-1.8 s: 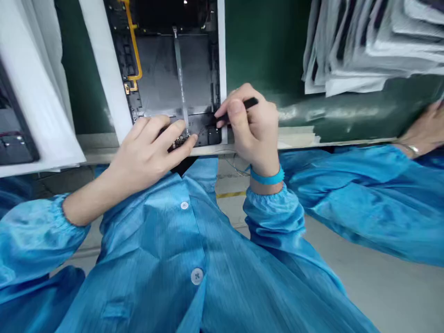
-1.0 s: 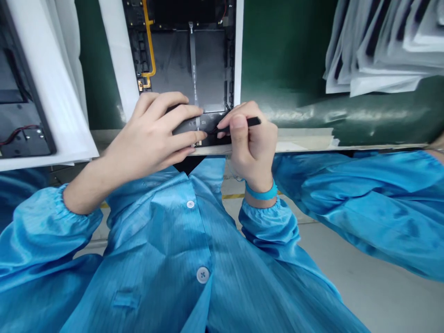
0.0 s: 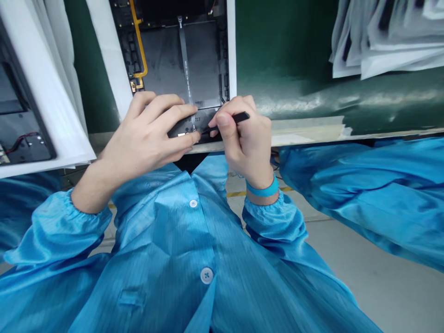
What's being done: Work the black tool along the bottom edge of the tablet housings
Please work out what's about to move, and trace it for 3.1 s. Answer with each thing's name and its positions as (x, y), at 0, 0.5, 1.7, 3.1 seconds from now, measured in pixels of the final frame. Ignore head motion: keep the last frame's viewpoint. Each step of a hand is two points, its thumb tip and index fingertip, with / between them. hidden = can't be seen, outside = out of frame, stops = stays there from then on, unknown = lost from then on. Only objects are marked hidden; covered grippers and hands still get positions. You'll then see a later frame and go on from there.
black tweezer-like tool: (225, 124) (226, 122) (248, 99) (239, 112)
right hand: (218, 119)/(209, 132) (220, 117)/(211, 131) (246, 83)/(223, 111) (241, 101)/(220, 122)

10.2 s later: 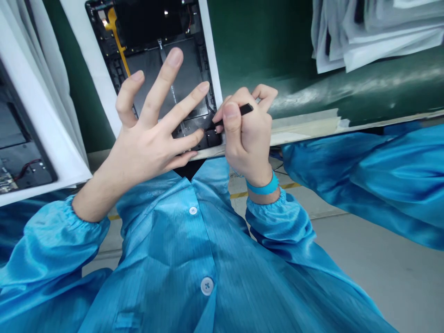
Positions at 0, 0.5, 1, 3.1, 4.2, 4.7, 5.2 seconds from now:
black tweezer-like tool: (232, 116) (225, 122) (228, 119) (204, 194) (233, 119) (210, 190) (192, 189)
black tablet housing on white sheet: (156, 69) (156, 69) (156, 69) (156, 69) (165, 86) (160, 91) (153, 104)
left hand: (190, 143)/(196, 136) (189, 143)/(197, 137) (188, 153)/(187, 137) outside (149, 46)/outside (114, 15)/(112, 4) unknown
right hand: (233, 104)/(210, 125) (216, 117)/(205, 129) (224, 108)/(208, 129) (211, 177)/(201, 201) (229, 104)/(219, 128) (223, 167)/(204, 186) (202, 167)/(183, 161)

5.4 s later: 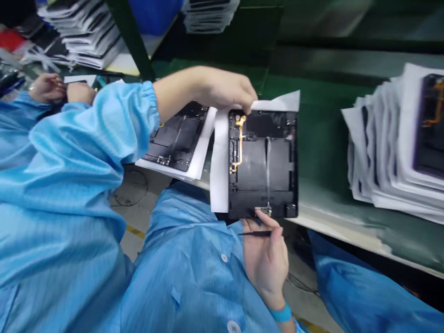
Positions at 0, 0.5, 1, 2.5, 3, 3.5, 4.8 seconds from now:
black tweezer-like tool: (259, 233) (170, 199) (212, 182) (352, 262) outside outside (303, 188)
black tablet housing on white sheet: (262, 163) (175, 140) (179, 126) stops
black tablet housing on white sheet: (432, 125) (432, 125) (432, 125) outside outside outside (265, 150)
left hand: (243, 117)/(241, 119) (172, 101)/(179, 102) (181, 94)/(188, 88) outside/(440, 75) (416, 70)/(392, 73) (433, 82)/(392, 70) (246, 187)/(239, 188)
right hand: (279, 224)/(257, 212) (172, 179)/(155, 182) (213, 171)/(196, 176) (375, 250)/(309, 225) outside outside (311, 178)/(288, 186)

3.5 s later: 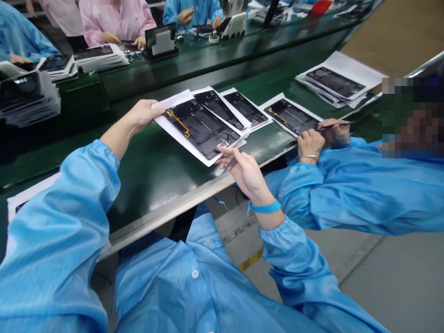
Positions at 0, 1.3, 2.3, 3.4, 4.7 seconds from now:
black tweezer-like tool: (230, 161) (178, 188) (173, 192) stops
black tablet housing on white sheet: (200, 129) (147, 180) stops
left hand: (175, 112)/(162, 112) (157, 214)/(155, 218) (159, 216)/(167, 209) (159, 205)/(165, 202) (160, 210)/(165, 205)
right hand: (232, 145)/(218, 149) (173, 182)/(175, 192) (169, 189)/(171, 197) (170, 188)/(170, 196) (169, 193)/(168, 200)

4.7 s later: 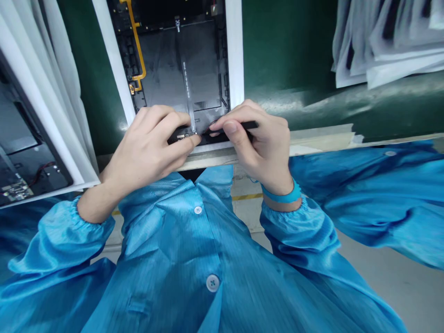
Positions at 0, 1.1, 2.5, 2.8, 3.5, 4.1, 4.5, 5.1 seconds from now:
black tweezer-like tool: (232, 129) (232, 132) (239, 113) (255, 104) (250, 112) (234, 122) (234, 123) (233, 126)
left hand: (188, 145)/(197, 137) (188, 149)/(197, 137) (187, 151)/(197, 139) (190, 151)/(203, 129) (191, 155)/(205, 127) (184, 153)/(206, 139) (184, 151)/(201, 138) (188, 157)/(206, 138)
right hand: (227, 124)/(211, 135) (224, 127)/(210, 138) (238, 102)/(219, 121) (266, 89)/(227, 113) (246, 104)/(229, 122) (231, 110)/(215, 131) (231, 110)/(216, 131) (224, 116)/(216, 137)

